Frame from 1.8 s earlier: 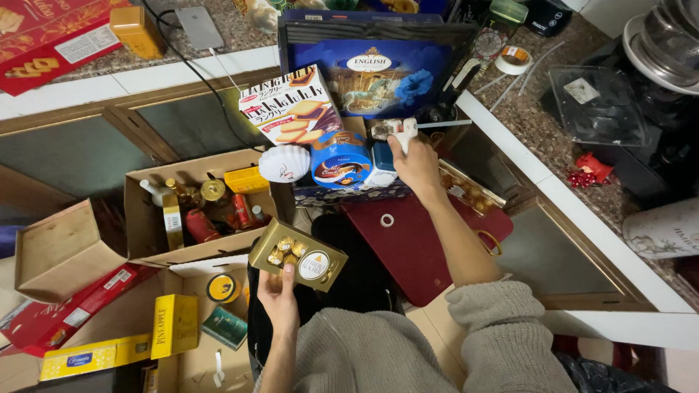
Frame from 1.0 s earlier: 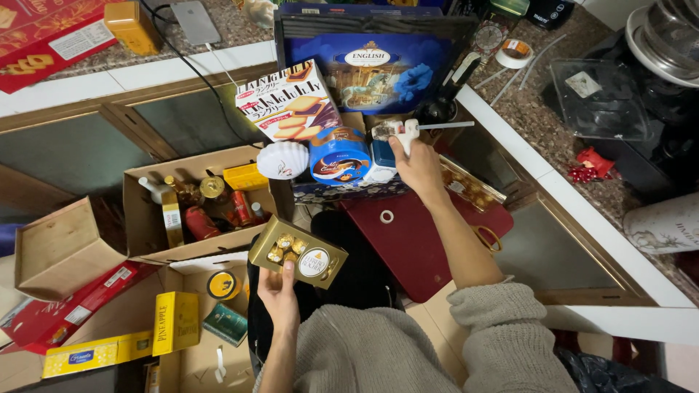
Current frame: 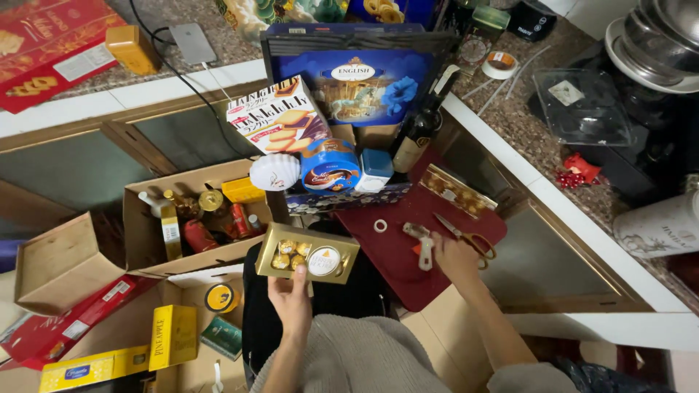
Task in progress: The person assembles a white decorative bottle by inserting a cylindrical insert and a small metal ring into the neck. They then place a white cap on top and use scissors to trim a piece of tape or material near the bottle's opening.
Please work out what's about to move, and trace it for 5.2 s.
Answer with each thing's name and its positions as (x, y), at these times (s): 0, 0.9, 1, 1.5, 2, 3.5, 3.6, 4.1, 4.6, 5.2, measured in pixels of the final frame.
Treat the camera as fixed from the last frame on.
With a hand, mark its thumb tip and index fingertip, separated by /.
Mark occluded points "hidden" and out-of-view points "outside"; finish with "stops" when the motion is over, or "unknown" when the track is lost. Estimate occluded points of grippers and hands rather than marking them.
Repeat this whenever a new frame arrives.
gold Ferrero Rocher chocolate box: (308, 255) (398, 102) (393, 101) (389, 103) (392, 111) stops
white hot glue gun: (422, 240) (426, 236) (426, 236) (426, 236) (426, 236) (426, 236) (426, 236) (422, 238) (438, 166) (418, 147)
left hand: (301, 271)/(289, 259) (351, 288)/(348, 271) (337, 292)/(333, 275) (347, 210)/(339, 182) (364, 156)/(359, 115) (367, 145)/(355, 109) (361, 140)/(357, 109) (364, 140)/(361, 106) (364, 142)/(359, 115) (366, 140)/(360, 117)
right hand: (439, 237)/(442, 239) (425, 90)/(423, 53) (409, 89)/(407, 59) (398, 92)/(401, 64) (398, 97)/(397, 69) (450, 148)/(456, 165) (441, 203)/(450, 218) (419, 253)/(437, 244) (427, 173)/(419, 191) (411, 157)/(418, 174)

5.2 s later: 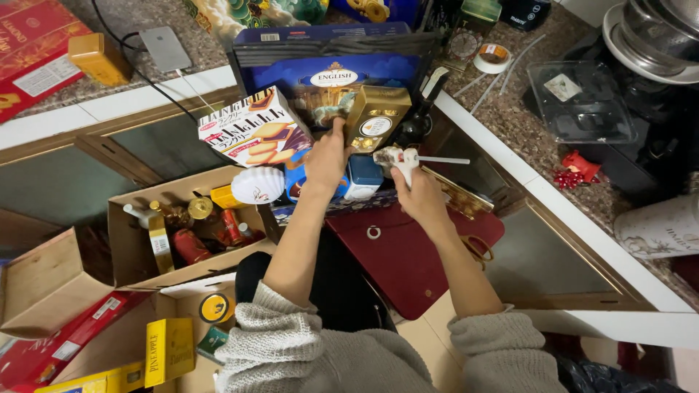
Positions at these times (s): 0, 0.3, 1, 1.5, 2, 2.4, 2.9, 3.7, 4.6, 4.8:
white hot glue gun: (401, 160) (401, 161) (437, 235) (430, 239) stops
left hand: (350, 151)/(342, 127) (349, 151)/(342, 127) (346, 148)/(341, 122) (370, 157)/(354, 126) (371, 157)/(356, 137) (369, 157)/(357, 140) (368, 158)/(359, 137) (362, 205)/(369, 186) (332, 238)/(315, 235) (331, 244)/(317, 241)
right hand: (396, 169)/(406, 185) (394, 170)/(405, 189) (428, 225)/(430, 241) (367, 201)/(377, 172) (357, 195)/(371, 167) (357, 194)/(372, 167) (356, 195)/(371, 166) (403, 182)/(414, 164) (336, 249)/(336, 233) (335, 253)/(336, 236)

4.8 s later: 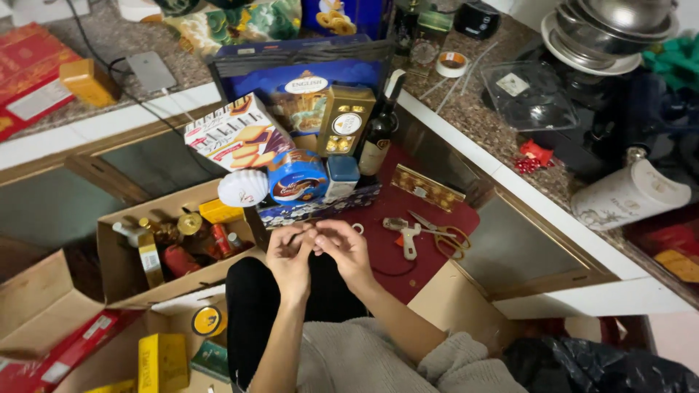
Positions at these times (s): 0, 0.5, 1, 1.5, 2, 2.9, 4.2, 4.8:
white patterned canister: (629, 196) (629, 196) (629, 196) (629, 196) (629, 196) (629, 196) (625, 195) (312, 128)
left hand: (314, 231)/(301, 228) (326, 254)/(323, 247) (360, 270)/(356, 253) (363, 273)/(360, 253) (357, 272)/(354, 253) (326, 262)/(333, 261) (353, 271)/(352, 264) (339, 276)/(339, 269)
right hand: (318, 239)/(319, 225) (319, 235)/(315, 230) (349, 216)/(347, 220) (375, 210)/(389, 183) (387, 197)/(377, 212) (401, 192)/(396, 195) (577, 196)/(655, 218) (293, 160)/(344, 119)

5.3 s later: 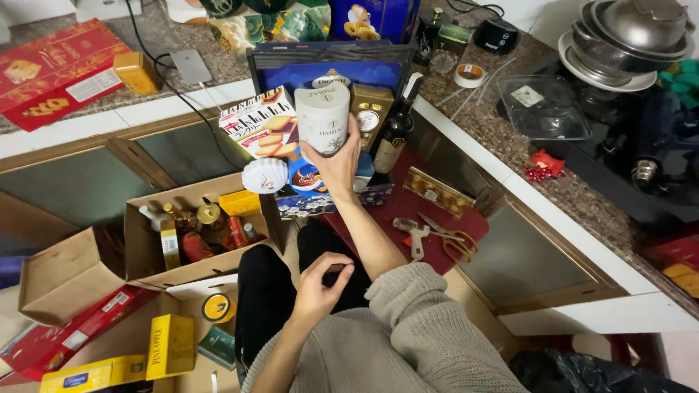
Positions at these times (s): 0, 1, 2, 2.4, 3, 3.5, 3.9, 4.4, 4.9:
white patterned canister: (323, 117) (322, 116) (326, 116) (328, 116) (325, 118) (326, 118) (328, 117) (338, 121) (626, 190)
left hand: (350, 270)/(350, 264) (356, 267)/(356, 264) (353, 267)/(354, 263) (353, 267)/(353, 264) (354, 267)/(355, 264) (354, 267)/(355, 263) (354, 267)/(355, 264) (350, 276)/(349, 269) (371, 282)/(371, 276)
right hand: (302, 147)/(350, 115) (314, 158)/(345, 129) (311, 157)/(346, 134) (313, 158)/(348, 133) (311, 159)/(346, 134) (310, 161)/(346, 136) (305, 151)/(354, 123) (309, 155)/(367, 124) (570, 195)/(650, 206)

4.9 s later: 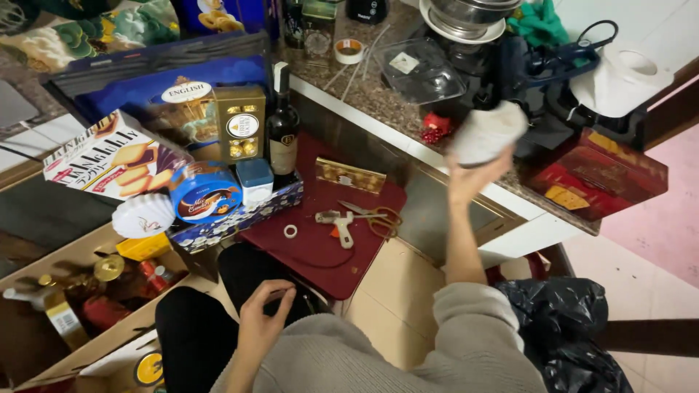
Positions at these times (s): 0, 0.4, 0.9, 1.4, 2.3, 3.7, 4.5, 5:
white patterned canister: (487, 134) (519, 146) hidden hidden hidden hidden hidden hidden
large red canister: (104, 312) (104, 312) (104, 312) (104, 312) (104, 312) (104, 312) (104, 312) (34, 336)
left hand: (293, 294)/(292, 288) (294, 298)/(294, 291) (273, 325)/(270, 319) (226, 324)/(227, 318) (219, 317)/(220, 314) (159, 374)/(157, 376) (157, 379)/(154, 385) (154, 374)/(148, 381)
right hand: (449, 149)/(510, 140) (475, 156)/(535, 158) (438, 212)/(474, 219) (211, 306)/(215, 279) (197, 261)/(193, 236) (185, 329)/(190, 315) (209, 331)/(207, 325) (143, 335)/(178, 320)

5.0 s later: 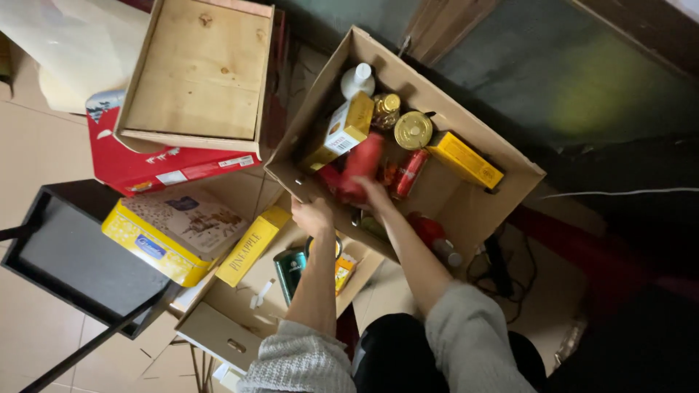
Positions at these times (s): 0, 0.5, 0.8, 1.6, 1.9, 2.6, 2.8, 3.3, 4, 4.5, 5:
white long-necked bottle: (358, 82) (358, 82) (358, 82) (358, 82) (358, 82) (358, 82) (358, 82) (343, 87) (404, 231) outside outside
large red canister: (362, 167) (458, 191) stops
slim red can: (410, 172) (411, 167) (422, 183) stops
dark bottle with white cap: (384, 201) (384, 201) (371, 187) (389, 163) (387, 174) stops
left hand: (311, 196)/(301, 191) (308, 196)/(299, 191) (309, 195)/(300, 193) (307, 196)/(297, 192) (308, 194)/(297, 190) (310, 202)/(295, 195) (311, 201)/(297, 196) (307, 199)/(297, 194) (339, 216)/(295, 206) outside/(369, 344) outside
right hand: (347, 173)/(364, 180) (383, 183)/(388, 173) (370, 203)/(381, 189) (381, 163)/(390, 151) (379, 176)/(387, 166) (424, 218)/(431, 203) (422, 175)/(427, 163) (348, 106)/(345, 70) (434, 262)/(465, 239) outside outside

